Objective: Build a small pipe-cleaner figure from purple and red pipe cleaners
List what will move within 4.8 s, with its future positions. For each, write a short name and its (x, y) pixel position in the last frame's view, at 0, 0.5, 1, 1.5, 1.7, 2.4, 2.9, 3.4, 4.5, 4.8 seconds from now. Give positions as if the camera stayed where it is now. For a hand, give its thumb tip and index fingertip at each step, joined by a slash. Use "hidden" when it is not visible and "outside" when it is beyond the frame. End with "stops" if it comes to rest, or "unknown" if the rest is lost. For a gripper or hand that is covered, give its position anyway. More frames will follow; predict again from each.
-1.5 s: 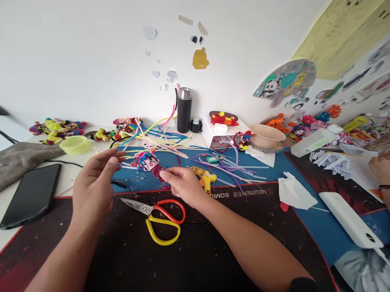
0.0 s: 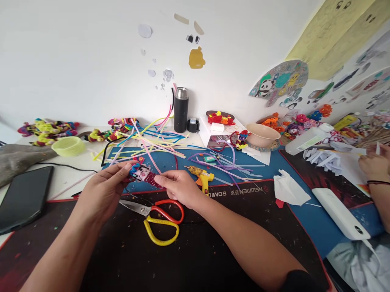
small pipe-cleaner doll with dark red body and blue headdress: (144, 174) (146, 174) (146, 174) (147, 174) (147, 174) (147, 174) (147, 174) (147, 175) (149, 166) (144, 165)
left hand: (135, 165)/(137, 162) (138, 166)/(138, 166) (138, 166)/(138, 164) (139, 166)/(138, 164) (138, 166)/(138, 165) (139, 167)/(139, 164) (138, 167)/(139, 164) (138, 166)/(137, 165) (157, 175)/(156, 173) (149, 171)/(152, 172)
right hand: (151, 177)/(157, 185) (154, 176)/(159, 185) (155, 176)/(159, 185) (155, 176)/(159, 184) (155, 176)/(158, 184) (154, 177)/(159, 185) (154, 177)/(159, 185) (153, 178)/(159, 186) (155, 172)/(163, 181) (156, 171)/(164, 183)

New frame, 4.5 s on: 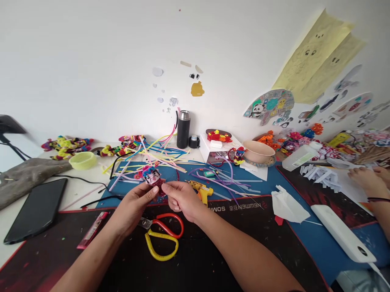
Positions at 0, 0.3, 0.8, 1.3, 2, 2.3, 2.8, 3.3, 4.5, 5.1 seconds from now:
small pipe-cleaner doll with dark red body and blue headdress: (154, 179) (150, 178) (151, 178) (152, 177) (152, 178) (151, 176) (150, 176) (152, 178) (162, 186) (163, 187)
left hand: (161, 188)/(159, 186) (154, 183)/(156, 185) (155, 183)/(159, 184) (157, 184)/(158, 185) (156, 183)/(158, 184) (154, 182)/(155, 182) (154, 181)/(153, 182) (155, 182)/(155, 183) (166, 194)/(165, 193) (167, 196)/(166, 196)
right hand: (160, 185)/(166, 193) (161, 183)/(166, 196) (159, 187)/(162, 195) (155, 192)/(157, 200) (154, 192)/(158, 201) (158, 186)/(163, 199) (154, 192)/(157, 199) (150, 196)/(157, 202) (170, 173)/(175, 188) (167, 177)/(170, 188)

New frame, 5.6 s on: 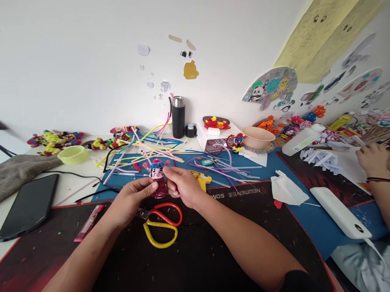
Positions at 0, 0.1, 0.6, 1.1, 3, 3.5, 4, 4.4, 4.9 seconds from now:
small pipe-cleaner doll with dark red body and blue headdress: (158, 178) (158, 178) (152, 173) (161, 174) hidden (122, 152) (159, 152) stops
left hand: (161, 184)/(163, 186) (162, 185)/(163, 187) (157, 178)/(154, 183) (164, 182)/(159, 185) unknown
right hand: (162, 167)/(167, 179) (162, 167)/(167, 179) (170, 158)/(170, 169) (171, 158)/(172, 160) (170, 158)/(180, 172) (180, 150)/(182, 157) (187, 144)/(186, 154) (182, 146)/(182, 156) (178, 150)/(180, 159)

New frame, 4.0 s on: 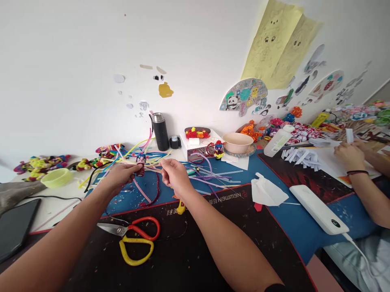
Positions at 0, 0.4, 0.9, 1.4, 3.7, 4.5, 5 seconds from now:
left hand: (146, 163)/(142, 171) (147, 167)/(145, 170) (146, 168)/(143, 175) (142, 167)/(139, 171) (118, 178)/(119, 187) (102, 178)/(104, 193) (136, 198)/(138, 192)
right hand: (160, 157)/(163, 166) (154, 160)/(157, 169) (151, 164)/(156, 172) (149, 166)/(154, 174) (118, 200)/(119, 203) (189, 168)/(188, 176) (168, 201)/(169, 207)

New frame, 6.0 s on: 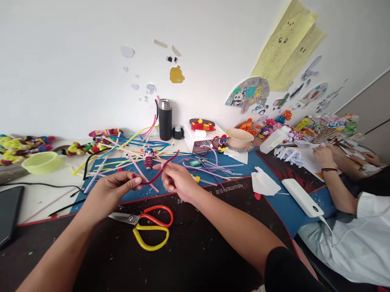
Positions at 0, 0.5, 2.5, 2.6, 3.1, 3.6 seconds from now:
dark red pipe cleaner: (158, 174) (153, 170) (178, 171) (181, 174) (171, 179) (163, 174)
left hand: (145, 179)/(141, 184) (135, 175)/(130, 182) outside/(3, 169) outside (104, 163)/(111, 161) (148, 189)/(148, 184)
right hand: (159, 164)/(154, 170) (163, 165)/(165, 171) (191, 144)/(184, 153) (191, 144)/(184, 155) (174, 159)/(168, 168) (166, 165)/(156, 176)

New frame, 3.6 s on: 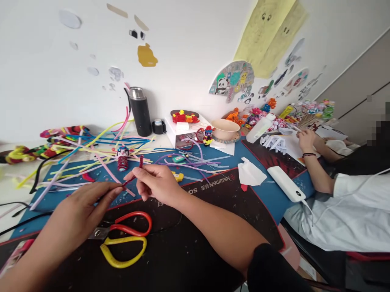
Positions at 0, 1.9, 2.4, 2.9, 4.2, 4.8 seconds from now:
dark red pipe cleaner: (135, 177) hidden hidden (96, 158) (122, 168) (129, 170)
right hand: (134, 167)/(124, 181) (180, 129)/(173, 143) (174, 133)/(171, 146) (166, 140)/(163, 151) (118, 186)/(119, 194) (113, 197)/(118, 202)

